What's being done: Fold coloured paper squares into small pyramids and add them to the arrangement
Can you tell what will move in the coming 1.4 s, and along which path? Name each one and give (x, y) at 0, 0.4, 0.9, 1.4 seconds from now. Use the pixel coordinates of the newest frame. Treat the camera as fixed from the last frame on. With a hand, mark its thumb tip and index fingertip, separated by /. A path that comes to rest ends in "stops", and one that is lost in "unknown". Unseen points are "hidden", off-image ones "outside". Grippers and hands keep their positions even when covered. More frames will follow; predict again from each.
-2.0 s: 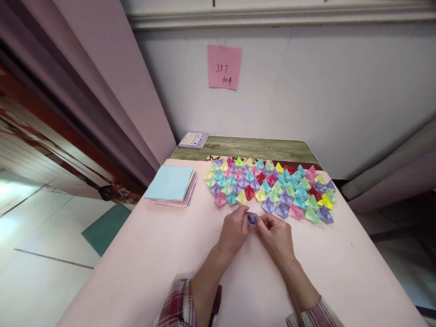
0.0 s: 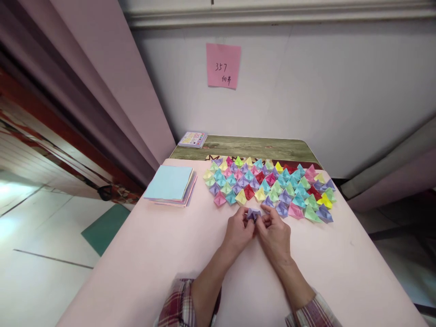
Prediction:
purple folded paper pyramid: (253, 215) (246, 213) (251, 208) (272, 179)
left hand: (254, 221)/(254, 214) (247, 211)/(245, 208) (245, 207)/(245, 210) (243, 206)/(247, 217)
right hand: (260, 216)/(261, 207) (255, 219)/(257, 208) (259, 219)/(254, 218) (279, 190)/(276, 187)

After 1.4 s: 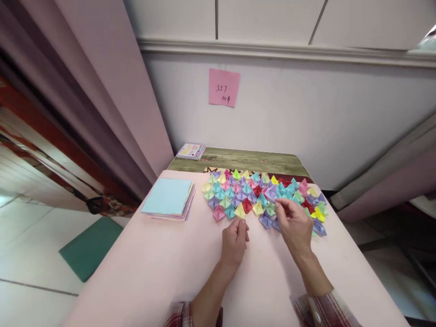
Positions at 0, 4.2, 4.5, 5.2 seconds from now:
purple folded paper pyramid: (271, 194) (255, 225) stops
left hand: (244, 221)/(248, 232) (177, 221)/(175, 212) (177, 220)/(173, 212) (168, 217)/(173, 212)

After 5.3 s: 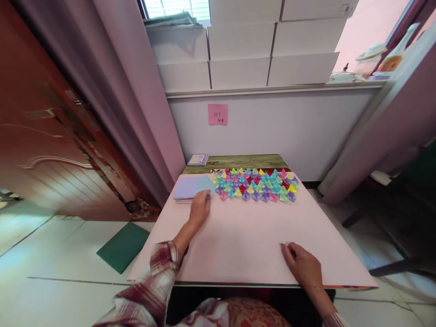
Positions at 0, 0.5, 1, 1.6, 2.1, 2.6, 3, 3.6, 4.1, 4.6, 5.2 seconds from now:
light blue paper square: (203, 186) (249, 230) (250, 227) (257, 243) (258, 244) (256, 238) (255, 238) (254, 240) (252, 238) (257, 240) (252, 240)
left hand: (208, 201)/(212, 199) (240, 246)/(247, 233) (238, 244)/(248, 237) (240, 255)/(252, 248) (239, 253)/(249, 249) (243, 243)/(241, 235) (246, 249)/(253, 245) (250, 256)/(255, 254) (251, 254)/(254, 254) (249, 249)/(250, 246) (252, 242)/(249, 239)
right hand: (285, 246)/(290, 258) (286, 246)/(292, 258) (286, 246)/(293, 257) (272, 260)/(266, 246) (275, 252)/(268, 243) (271, 239)/(275, 234) (260, 239)/(269, 231) (258, 234)/(266, 230) (256, 238)/(259, 230) (265, 239)/(267, 232) (271, 243)/(270, 231)

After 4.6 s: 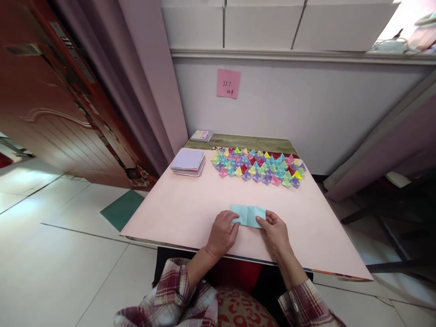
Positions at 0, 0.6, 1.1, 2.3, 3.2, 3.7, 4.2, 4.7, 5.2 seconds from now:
light blue paper square: (248, 215) (242, 213) (251, 221) (250, 225) (250, 231) (255, 237) (253, 231) stops
left hand: (238, 223)/(240, 221) (243, 216)/(239, 213) (251, 221)/(248, 227) (255, 228)/(251, 225) (249, 232)/(247, 210) (252, 233)/(248, 233) (250, 228)/(245, 229) (246, 227)/(247, 229) (244, 226)/(245, 230)
right hand: (257, 216)/(260, 211) (263, 219)/(264, 209) (266, 224)/(265, 225) (255, 235)/(255, 234) (259, 232)/(259, 220) (261, 228)/(258, 226) (259, 229)/(255, 229) stops

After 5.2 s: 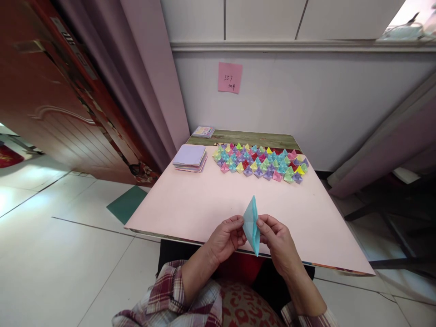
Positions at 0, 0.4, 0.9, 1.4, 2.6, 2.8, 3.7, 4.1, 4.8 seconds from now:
light blue paper square: (252, 225) (248, 215) (253, 215) (254, 220) (250, 225) (247, 230) (247, 232) (254, 244) (257, 246)
left hand: (245, 219)/(245, 224) (242, 217)/(239, 218) (245, 222)/(244, 222) (246, 221)/(243, 222) (244, 221)/(238, 213) (239, 216)/(232, 218) (245, 219)/(244, 217) (250, 229)/(256, 216) (256, 233)/(252, 239)
right hand: (258, 220)/(252, 222) (270, 220)/(260, 216) (263, 227)/(262, 223) (268, 225)/(270, 210) (261, 230)/(258, 226) (256, 234)/(253, 228) (253, 236)/(247, 228) (253, 225)/(253, 231) (256, 223)/(259, 236)

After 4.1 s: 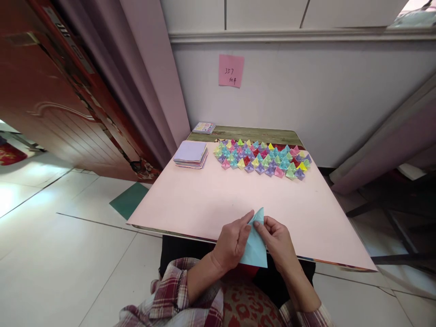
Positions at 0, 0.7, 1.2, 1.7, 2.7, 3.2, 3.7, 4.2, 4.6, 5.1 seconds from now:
light blue paper square: (255, 241) (258, 242) (249, 219) (251, 226) (255, 227) (250, 225) (251, 228) (251, 225) (256, 220) (264, 209)
left hand: (252, 226)/(258, 213) (257, 230)/(253, 235) (244, 211)/(242, 216) (248, 214)/(249, 216) (253, 221)/(257, 220) (250, 221)/(252, 222) (250, 222)/(252, 223) (254, 222)/(255, 226) (258, 220)/(259, 208) (263, 215)/(268, 197)
right hand: (254, 222)/(254, 228) (258, 220)/(260, 232) (272, 219)/(264, 217) (257, 237)/(254, 233) (267, 225)/(261, 229) (258, 231)/(258, 230) (259, 230)/(256, 232) (254, 232)/(253, 230) (259, 223)/(256, 217) (266, 201)/(263, 194)

